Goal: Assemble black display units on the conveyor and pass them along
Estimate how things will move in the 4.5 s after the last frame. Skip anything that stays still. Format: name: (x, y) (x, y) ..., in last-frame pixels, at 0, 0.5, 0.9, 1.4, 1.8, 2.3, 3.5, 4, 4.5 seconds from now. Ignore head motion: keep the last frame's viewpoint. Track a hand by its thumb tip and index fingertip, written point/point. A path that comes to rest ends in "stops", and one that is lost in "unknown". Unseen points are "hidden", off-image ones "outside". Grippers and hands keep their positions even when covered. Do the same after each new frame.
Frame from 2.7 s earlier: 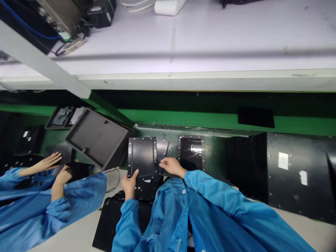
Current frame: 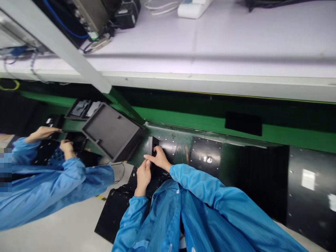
black slotted tray: (153, 160) (150, 166) (150, 167) (173, 159) (207, 159) stops
glossy black display panel: (243, 123) (243, 123) (243, 123) (243, 123) (243, 123) (241, 120) (221, 166) (213, 161) (211, 161)
left hand: (146, 161)/(149, 162) (139, 161)/(143, 164) (134, 165)/(138, 168) (162, 155)/(160, 152) (191, 155)/(190, 152) (215, 126)/(201, 121) (202, 183)/(195, 181) (193, 172)/(187, 170) (191, 171)/(187, 172)
right hand: (144, 156)/(152, 153) (139, 163)/(148, 158) (139, 166)/(145, 160) (171, 153)/(175, 154) (217, 152)/(215, 154) (215, 158)/(218, 157) (213, 159)/(210, 160) (209, 156)/(210, 158) (213, 162)/(220, 159)

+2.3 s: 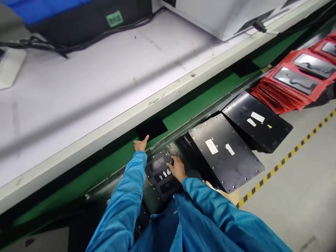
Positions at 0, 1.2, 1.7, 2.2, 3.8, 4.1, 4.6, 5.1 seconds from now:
glossy black display panel: (151, 129) (152, 212) (157, 188) (158, 184) (158, 179) (160, 178) (157, 180) (157, 180)
black cover plate with foam border: (124, 225) (124, 225) (124, 225) (124, 225) hidden hidden (122, 225) (129, 217)
left hand: (150, 135)/(138, 139) (169, 206)/(166, 205) (163, 192)/(159, 195) (162, 192)/(159, 198) unknown
right hand: (169, 162)/(171, 157) (160, 176)/(163, 174) (161, 170)/(164, 167) (169, 169)/(172, 160) (161, 157)/(161, 148) (162, 152)/(162, 147) (147, 176)/(147, 175) (125, 238)/(129, 220)

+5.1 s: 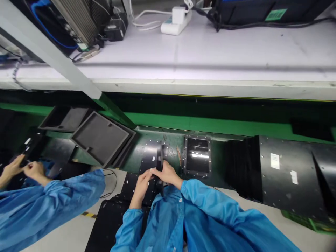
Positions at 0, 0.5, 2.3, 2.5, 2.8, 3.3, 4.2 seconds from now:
black cover plate with foam border: (160, 161) (194, 158) (197, 155) stops
black slotted tray: (150, 158) (150, 158) (158, 160) (158, 166) (160, 165) (154, 163) (150, 161)
left hand: (150, 170)/(151, 167) (182, 155)/(180, 152) (159, 162)/(154, 159) (151, 162)/(155, 160) (152, 162)/(153, 160) (142, 166)/(147, 171) (139, 164)/(141, 167)
right hand: (155, 168)/(158, 162) (204, 155)/(203, 159) (164, 163)/(167, 163) (154, 165)/(157, 163) (149, 159)/(156, 148) (143, 164)/(149, 159) (140, 165)/(144, 160)

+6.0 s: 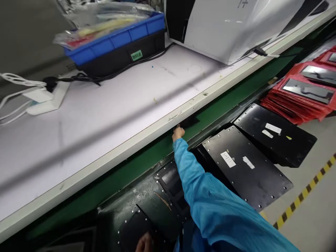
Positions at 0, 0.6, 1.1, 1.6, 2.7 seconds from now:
glossy black display panel: (188, 122) (156, 241) (177, 213) (171, 197) (177, 196)
left hand: (149, 221)/(148, 221) (153, 228)/(152, 217) (177, 211)/(172, 200) (175, 205)/(168, 207) (180, 219)/(176, 222)
right hand: (177, 122)/(176, 126) (178, 241)/(185, 237) (178, 192)/(178, 190) (174, 183)/(176, 179) (197, 207)/(200, 202)

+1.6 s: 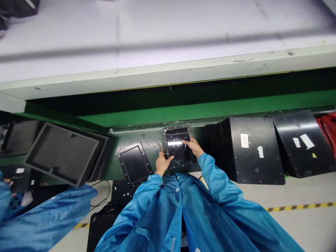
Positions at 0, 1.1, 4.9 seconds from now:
glossy black display panel: (178, 146) (186, 149) hidden
round wooden stool: (237, 194) (237, 194) (246, 228)
left hand: (173, 157)/(165, 155) (171, 166)/(167, 167) (215, 207)/(208, 205)
right hand: (181, 141)/(183, 141) (188, 167)/(191, 165) (237, 236)/(235, 231)

